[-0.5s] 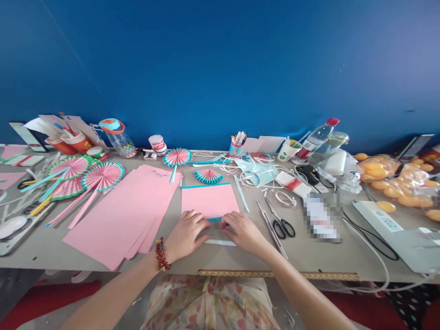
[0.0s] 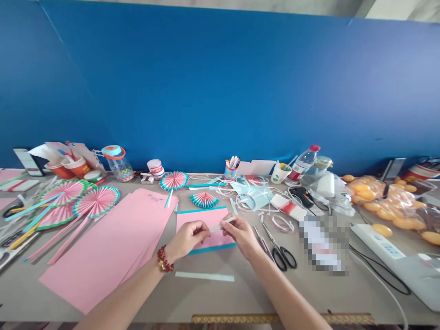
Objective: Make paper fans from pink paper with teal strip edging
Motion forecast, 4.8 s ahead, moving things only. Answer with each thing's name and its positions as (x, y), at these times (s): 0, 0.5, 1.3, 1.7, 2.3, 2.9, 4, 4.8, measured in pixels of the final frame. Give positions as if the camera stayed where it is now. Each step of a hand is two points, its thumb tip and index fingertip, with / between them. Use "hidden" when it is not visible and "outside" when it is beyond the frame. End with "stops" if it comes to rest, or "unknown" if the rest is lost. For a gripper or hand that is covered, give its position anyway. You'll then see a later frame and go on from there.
light blue paper strip: (217, 226) (217, 224) (216, 219) (216, 227) (221, 227) (218, 218) (216, 216) (227, 218)
left hand: (211, 231)/(206, 238) (204, 229)/(201, 235) (199, 223)/(200, 227) (206, 229)/(204, 236) (204, 228)/(201, 235) (196, 220)/(196, 228) (209, 230)/(210, 234) (209, 234)/(209, 239)
right hand: (223, 221)/(224, 223) (232, 215)/(233, 222) (228, 223)/(226, 221) (218, 228)/(218, 236) (219, 225)/(218, 236) (240, 212)/(239, 216) (215, 235)/(208, 235) (218, 234)/(212, 233)

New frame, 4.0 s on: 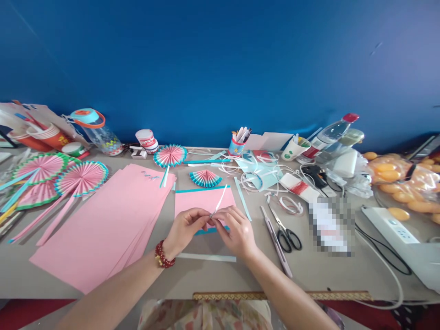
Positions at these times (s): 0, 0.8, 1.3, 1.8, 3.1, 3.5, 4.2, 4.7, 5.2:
light blue paper strip: (220, 201) (232, 203) (228, 206) (220, 203) (220, 204) (209, 203) (200, 220) (203, 214) (212, 212)
white tape backing strip: hidden hidden hidden hidden hidden (252, 196) (280, 206) stops
left hand: (211, 216)/(212, 219) (211, 219)/(210, 223) (213, 220)/(210, 223) (212, 220)/(210, 224) (212, 222)/(212, 226) (185, 208)/(184, 212) (188, 218)/(185, 224) (190, 219)/(195, 208) (193, 211)/(194, 216)
right hand: (218, 221)/(210, 221) (222, 220)/(215, 219) (221, 220)/(217, 220) (218, 223)/(213, 222) (220, 222)/(216, 225) (276, 196)/(272, 199) (225, 225)/(226, 210) (220, 218)/(216, 219) (214, 225)/(212, 211)

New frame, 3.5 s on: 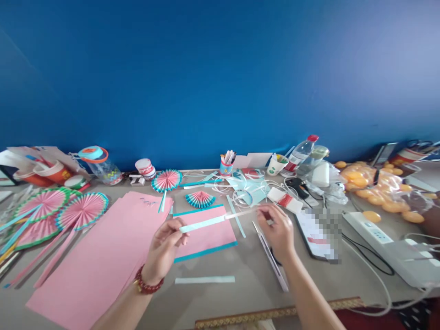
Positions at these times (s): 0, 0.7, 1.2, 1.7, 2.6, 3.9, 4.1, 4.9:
light blue paper strip: (203, 224) (195, 240) (198, 234) (205, 231) (198, 224) (197, 216) (197, 213) (197, 223)
pink sheet with teal edging: (203, 233) (203, 233) (203, 233) (203, 233) (203, 233) (203, 233) (203, 233) (207, 242)
white tape backing strip: (242, 213) (269, 219) stops
left hand: (182, 231)/(182, 235) (185, 239)/(183, 245) (187, 240)/(191, 230) (189, 233)/(190, 237) (167, 222)/(165, 227) (173, 220)/(174, 222) (174, 218)/(175, 218) (173, 228)/(175, 229)
right hand: (260, 212)/(257, 214) (216, 242)/(215, 229) (212, 237)/(209, 238) (208, 243)/(206, 231) (227, 224)/(222, 224) (219, 211)/(219, 216) (217, 209)/(217, 212) (219, 216)/(221, 221)

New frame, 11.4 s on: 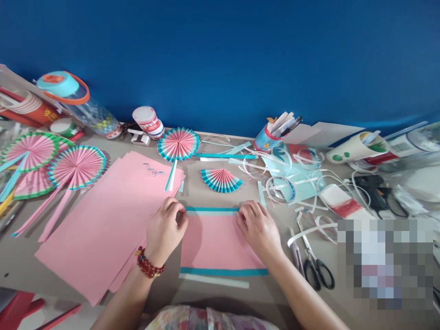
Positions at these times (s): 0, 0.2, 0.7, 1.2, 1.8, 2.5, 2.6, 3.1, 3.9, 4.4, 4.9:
light blue paper strip: (214, 280) (214, 280) (214, 280) (214, 280) (214, 280) (214, 280) (214, 280) (214, 280) (214, 280) (214, 280) (222, 289)
left hand: (182, 212)/(184, 214) (182, 212)/(184, 215) (183, 212)/(184, 214) (183, 212)/(184, 214) (183, 213)/(183, 214) (180, 214)/(181, 212) (176, 215)/(179, 209) (189, 236)/(188, 213) (205, 254)/(205, 218) (200, 281)/(205, 268) (210, 288)/(214, 287)
right hand: (240, 212)/(239, 216) (240, 212)/(239, 217) (241, 212)/(240, 217) (240, 212)/(239, 216) (241, 211)/(248, 215) (238, 227)/(222, 216) (239, 228)/(222, 217) (236, 227)/(222, 216) (259, 231)/(248, 217) (247, 279)/(241, 273) (243, 296)/(238, 301)

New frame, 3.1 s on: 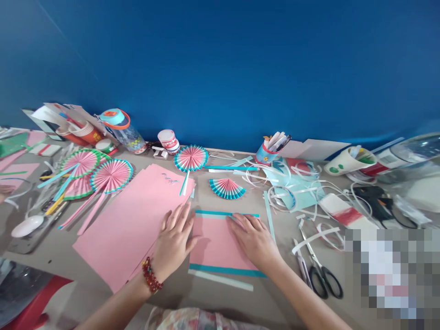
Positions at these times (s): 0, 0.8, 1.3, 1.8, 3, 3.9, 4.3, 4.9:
light blue paper strip: (220, 280) (220, 280) (220, 280) (229, 288) (228, 281) (236, 285) (231, 278) (234, 276)
left hand: (199, 235)/(198, 215) (213, 254)/(213, 219) (208, 273)/(213, 263) (218, 284)/(221, 284) (220, 278)/(217, 286) (223, 280)/(224, 294) (223, 282)/(226, 291) (221, 279)/(225, 286)
right hand: (241, 231)/(228, 220) (262, 234)/(252, 221) (251, 275)/(245, 270) (248, 294)/(244, 298) (242, 290)/(236, 287) (240, 291)/(229, 291) (237, 289)/(229, 290) (235, 282)/(227, 286)

